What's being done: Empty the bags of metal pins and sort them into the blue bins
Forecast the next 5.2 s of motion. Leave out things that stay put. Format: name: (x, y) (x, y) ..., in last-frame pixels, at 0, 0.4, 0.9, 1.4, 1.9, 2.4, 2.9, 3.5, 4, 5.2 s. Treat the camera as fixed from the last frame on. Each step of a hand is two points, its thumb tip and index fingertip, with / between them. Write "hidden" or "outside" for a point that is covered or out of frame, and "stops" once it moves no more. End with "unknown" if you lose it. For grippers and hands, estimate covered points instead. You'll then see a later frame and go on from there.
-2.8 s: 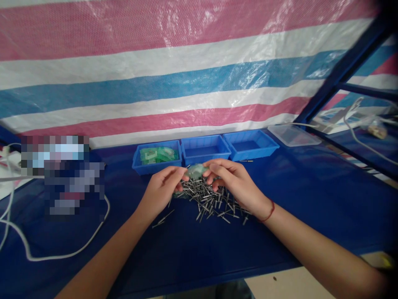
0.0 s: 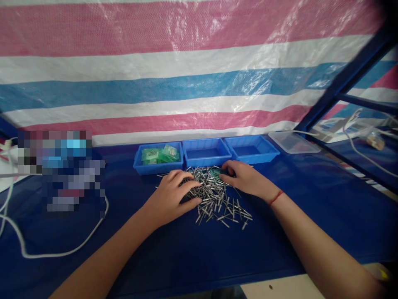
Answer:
small green plastic bag: (215, 174) (217, 174) (218, 166) (201, 171) (202, 172) (201, 175) (148, 147) (151, 152) hidden hidden
small green plastic bag: (180, 193) (180, 193) (180, 193) (180, 193) (180, 193) (180, 193) (180, 193) (180, 193) (169, 181) (197, 177)
left hand: (200, 200)/(202, 186) (200, 201)/(202, 187) (200, 197)/(200, 184) (192, 180)/(193, 186) (187, 174)/(192, 172) (192, 180)/(193, 178) (142, 152)/(138, 144) (174, 188)/(164, 194) (166, 175)/(162, 181) (190, 178)/(190, 182)
right hand: (221, 175)/(222, 173) (222, 172)/(225, 169) (225, 166)/(223, 162) (214, 173)/(213, 166) (215, 170)/(212, 173) (211, 176)/(213, 171) (222, 163)/(222, 156) (213, 176)/(210, 179) (208, 184)/(206, 187) (209, 176)/(205, 180)

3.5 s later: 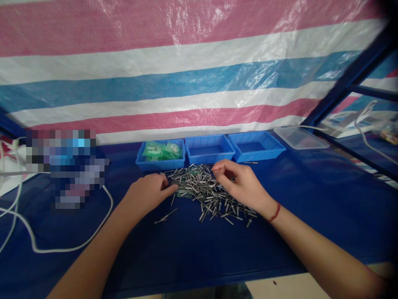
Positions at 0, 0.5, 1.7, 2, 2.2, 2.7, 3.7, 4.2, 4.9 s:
small green plastic bag: (183, 190) (172, 179) (200, 174) (200, 173) (201, 173) (141, 138) (152, 151) hidden hidden
left hand: (177, 185)/(167, 191) (169, 173)/(165, 178) (193, 176)/(193, 179) (189, 169)/(193, 169) (193, 174)/(193, 168) (137, 145)/(135, 142) (158, 152)/(156, 145) (206, 202)/(204, 181) (208, 202)/(204, 182)
right hand: (216, 173)/(213, 176) (212, 182)/(209, 184) (212, 173)/(208, 177) (215, 169)/(208, 171) (213, 174)/(211, 170) (219, 168)/(219, 157) (207, 178)/(200, 179) (208, 169)/(203, 169) (216, 161)/(208, 160)

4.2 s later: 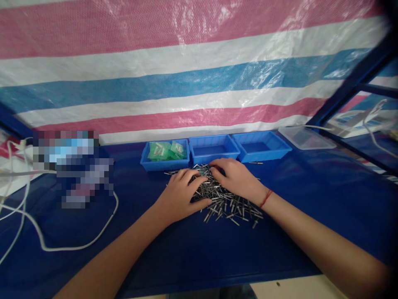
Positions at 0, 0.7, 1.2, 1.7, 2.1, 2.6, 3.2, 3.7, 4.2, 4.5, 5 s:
empty blue plastic bin: (214, 149) (215, 149) (213, 144) (215, 140) (214, 150) stops
left hand: (211, 202)/(209, 181) (213, 202)/(209, 182) (211, 196)/(206, 177) (210, 196)/(207, 178) (210, 196)/(207, 178) (206, 189)/(205, 179) (194, 180)/(196, 179) (195, 178)/(197, 172) (192, 170)/(192, 167) (194, 171)/(193, 175) (190, 169)/(192, 165)
right hand: (213, 169)/(208, 169) (221, 161)/(213, 160) (222, 156)/(212, 152) (222, 152)/(212, 149) (221, 160)/(211, 158) (216, 162)/(208, 158) (208, 176)/(210, 178) (208, 173)/(210, 177) (210, 169)/(207, 170) (211, 166)/(212, 170) (213, 160)/(209, 164)

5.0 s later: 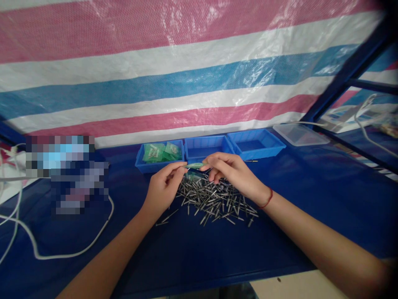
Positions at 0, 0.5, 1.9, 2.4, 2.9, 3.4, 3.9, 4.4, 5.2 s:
small green plastic bag: (195, 166) (180, 156) hidden hidden hidden hidden hidden hidden hidden
small green plastic bag: (194, 176) (194, 176) (197, 176) (197, 168) (194, 166) (195, 167) (143, 134) hidden hidden
left hand: (184, 170)/(187, 166) (167, 160)/(166, 152) (208, 206)/(199, 171) (189, 175)/(189, 166) (185, 171)/(187, 170) (188, 173)/(185, 161) (138, 138)/(138, 136) (172, 159)/(175, 151) (183, 202)/(175, 174)
right hand: (206, 161)/(203, 165) (208, 164)/(207, 155) (203, 172)/(203, 176) (209, 163)/(209, 168) (205, 165)/(204, 168) (204, 167)/(206, 165) (209, 163)/(211, 151) (208, 163)/(209, 154) (251, 174)/(245, 163)

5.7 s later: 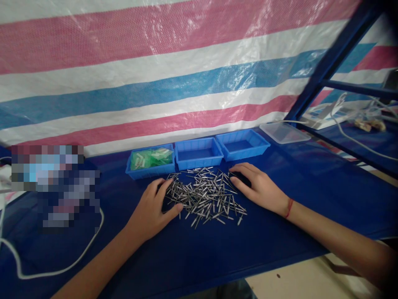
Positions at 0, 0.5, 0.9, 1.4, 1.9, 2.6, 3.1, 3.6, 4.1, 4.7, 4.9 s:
pile of metal pins: (205, 196) (202, 197) (204, 198) (200, 199) (205, 200) (202, 206) stops
left hand: (178, 203)/(171, 180) (188, 205)/(180, 178) (203, 215)/(192, 181) (193, 214)/(179, 182) (202, 207)/(190, 175) (159, 171)/(162, 166) (161, 173)/(164, 167) (160, 173)/(163, 167) (156, 176)/(160, 171) (157, 176)/(160, 172) (156, 177)/(157, 165)
right hand: (233, 179)/(228, 171) (213, 199)/(208, 174) (212, 224)/(201, 180) (209, 207)/(204, 173) (208, 190)/(200, 173) (207, 163)/(195, 161) (224, 150)/(224, 148) (220, 160)/(216, 156) (218, 163)/(215, 161) (223, 163)/(214, 147) (220, 167)/(215, 146)

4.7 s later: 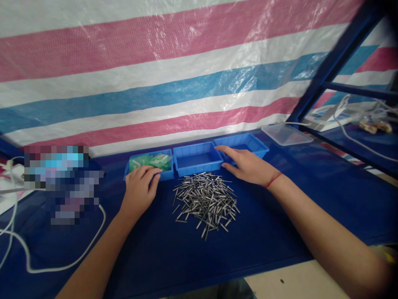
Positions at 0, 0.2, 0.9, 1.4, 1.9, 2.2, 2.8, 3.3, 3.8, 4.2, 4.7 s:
metal pin: hidden hidden hidden hidden hidden hidden (176, 193) (178, 189) (186, 179) (192, 171) (199, 162)
left hand: (159, 176)/(162, 172) (159, 177)/(159, 166) (174, 212)/(169, 214) (174, 204)/(170, 207) (178, 201)/(176, 206) (179, 199)/(179, 204) (178, 190)/(178, 192) (178, 189)/(181, 190) (161, 193)/(168, 192) (178, 200)/(181, 198) (170, 188)/(170, 191)
right hand: (224, 165)/(215, 149) (221, 169)/(216, 148) (195, 203)/(193, 203) (183, 200)/(182, 200) (182, 202)/(183, 202) (181, 204)/(183, 204) (180, 196)/(180, 195) (183, 193)/(185, 191) (199, 161)/(200, 155) (195, 178)/(193, 177) (187, 192)/(188, 192)

